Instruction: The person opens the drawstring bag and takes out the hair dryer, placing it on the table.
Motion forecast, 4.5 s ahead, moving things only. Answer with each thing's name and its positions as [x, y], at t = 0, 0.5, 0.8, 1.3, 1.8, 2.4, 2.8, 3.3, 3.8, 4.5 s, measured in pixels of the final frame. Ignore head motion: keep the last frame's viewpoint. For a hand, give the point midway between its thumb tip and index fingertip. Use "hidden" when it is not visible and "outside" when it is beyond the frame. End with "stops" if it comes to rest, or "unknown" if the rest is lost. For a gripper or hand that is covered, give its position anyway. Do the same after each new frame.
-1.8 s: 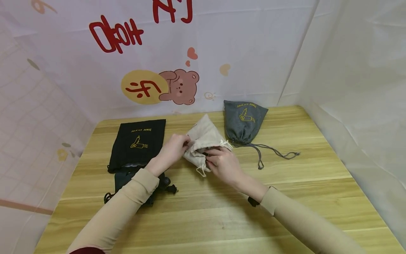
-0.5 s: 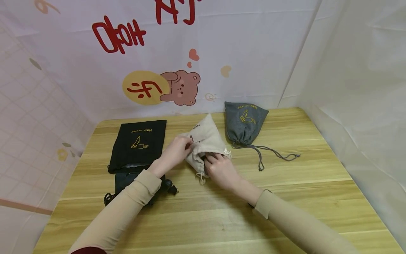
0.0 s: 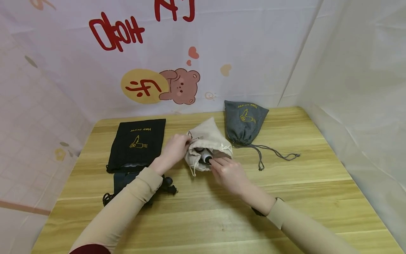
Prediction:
beige drawstring bag: [208, 141] [211, 140] [210, 140] [212, 144] [214, 147] [215, 148] [213, 147] [212, 148] [211, 148] [212, 152]
white hair dryer: [206, 155] [209, 156] [210, 155] [212, 161] [214, 161] [216, 162] [217, 163] [212, 163] [212, 163] [210, 169]
left hand: [192, 145] [198, 145] [199, 145] [201, 143] [203, 146] [200, 145] [199, 140] [196, 140] [197, 141] [217, 145]
right hand: [210, 164] [212, 160] [213, 164] [213, 171] [225, 173] [223, 173] [224, 169] [221, 170] [217, 169] [220, 171]

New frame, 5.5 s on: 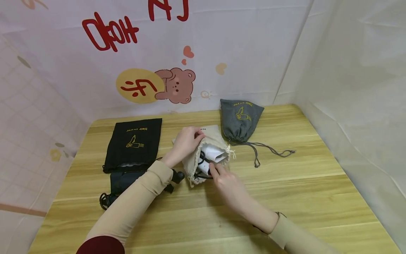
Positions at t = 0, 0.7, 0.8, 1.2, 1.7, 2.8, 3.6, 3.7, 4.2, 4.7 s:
beige drawstring bag: [203, 147] [204, 149] [204, 149] [200, 152] [201, 159] [201, 158] [201, 159] stops
white hair dryer: [208, 158] [208, 161] [209, 160] [211, 159] [211, 167] [212, 165] [211, 169] [211, 169] [214, 168] [215, 169]
left hand: [205, 136] [214, 137] [213, 136] [208, 136] [221, 147] [219, 145] [224, 151] [224, 149] [222, 142] [224, 149]
right hand: [217, 170] [212, 170] [213, 171] [215, 173] [216, 175] [218, 174] [214, 176] [213, 177] [212, 183] [212, 182]

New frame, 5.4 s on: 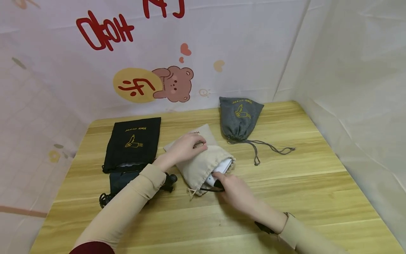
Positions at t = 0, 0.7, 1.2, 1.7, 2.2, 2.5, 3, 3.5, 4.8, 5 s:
left hand: [207, 145] [196, 144] [191, 143] [190, 151] [189, 144] [187, 142] [209, 145] [209, 146] [221, 152] [221, 151]
right hand: [219, 185] [213, 187] [214, 186] [216, 184] [216, 183] [214, 184] [214, 185] [213, 186] [209, 187] [209, 187]

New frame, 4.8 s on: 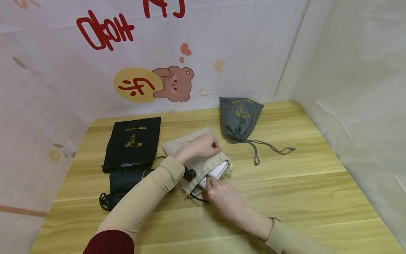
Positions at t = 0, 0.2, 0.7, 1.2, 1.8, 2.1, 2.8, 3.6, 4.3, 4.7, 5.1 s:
beige drawstring bag: [199, 161] [199, 161] [197, 160] [198, 158] [198, 156] [198, 155] [199, 153] [199, 153] [197, 152] stops
white hair dryer: [213, 174] [212, 174] [214, 172] [214, 174] [214, 173] [216, 170] [221, 168] [221, 168] [220, 166] [220, 164] [222, 163]
left hand: [221, 152] [221, 151] [216, 146] [193, 144] [188, 148] [188, 144] [190, 149] [196, 161] [200, 160] [196, 156] [193, 155]
right hand: [209, 187] [209, 187] [211, 188] [211, 188] [212, 189] [215, 185] [225, 185] [224, 181] [223, 178] [226, 175] [228, 178]

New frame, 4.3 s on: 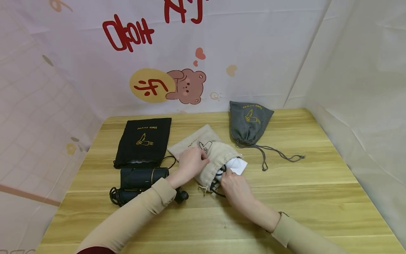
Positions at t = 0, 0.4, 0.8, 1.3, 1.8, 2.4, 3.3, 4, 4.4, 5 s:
beige drawstring bag: [207, 152] [206, 151] [205, 151] [202, 147] [200, 143] [203, 135] stops
white hair dryer: [229, 168] [229, 165] [230, 165] [233, 166] [239, 167] [239, 170] [234, 171] [231, 178] [218, 176] [207, 176]
left hand: [209, 161] [205, 157] [202, 156] [197, 152] [191, 146] [195, 130] [197, 149] [193, 137] [189, 145] [189, 147]
right hand: [231, 180] [234, 177] [236, 181] [242, 185] [249, 187] [253, 189] [248, 189] [244, 196] [233, 192] [221, 190]

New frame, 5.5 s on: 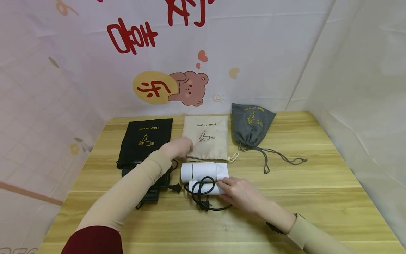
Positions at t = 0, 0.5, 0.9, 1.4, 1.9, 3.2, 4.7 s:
left hand: [190, 154] [188, 154] [190, 158] [201, 150] [209, 136] [243, 134] [250, 137]
right hand: [219, 191] [218, 192] [218, 193] [220, 192] [235, 181] [261, 150] [259, 145]

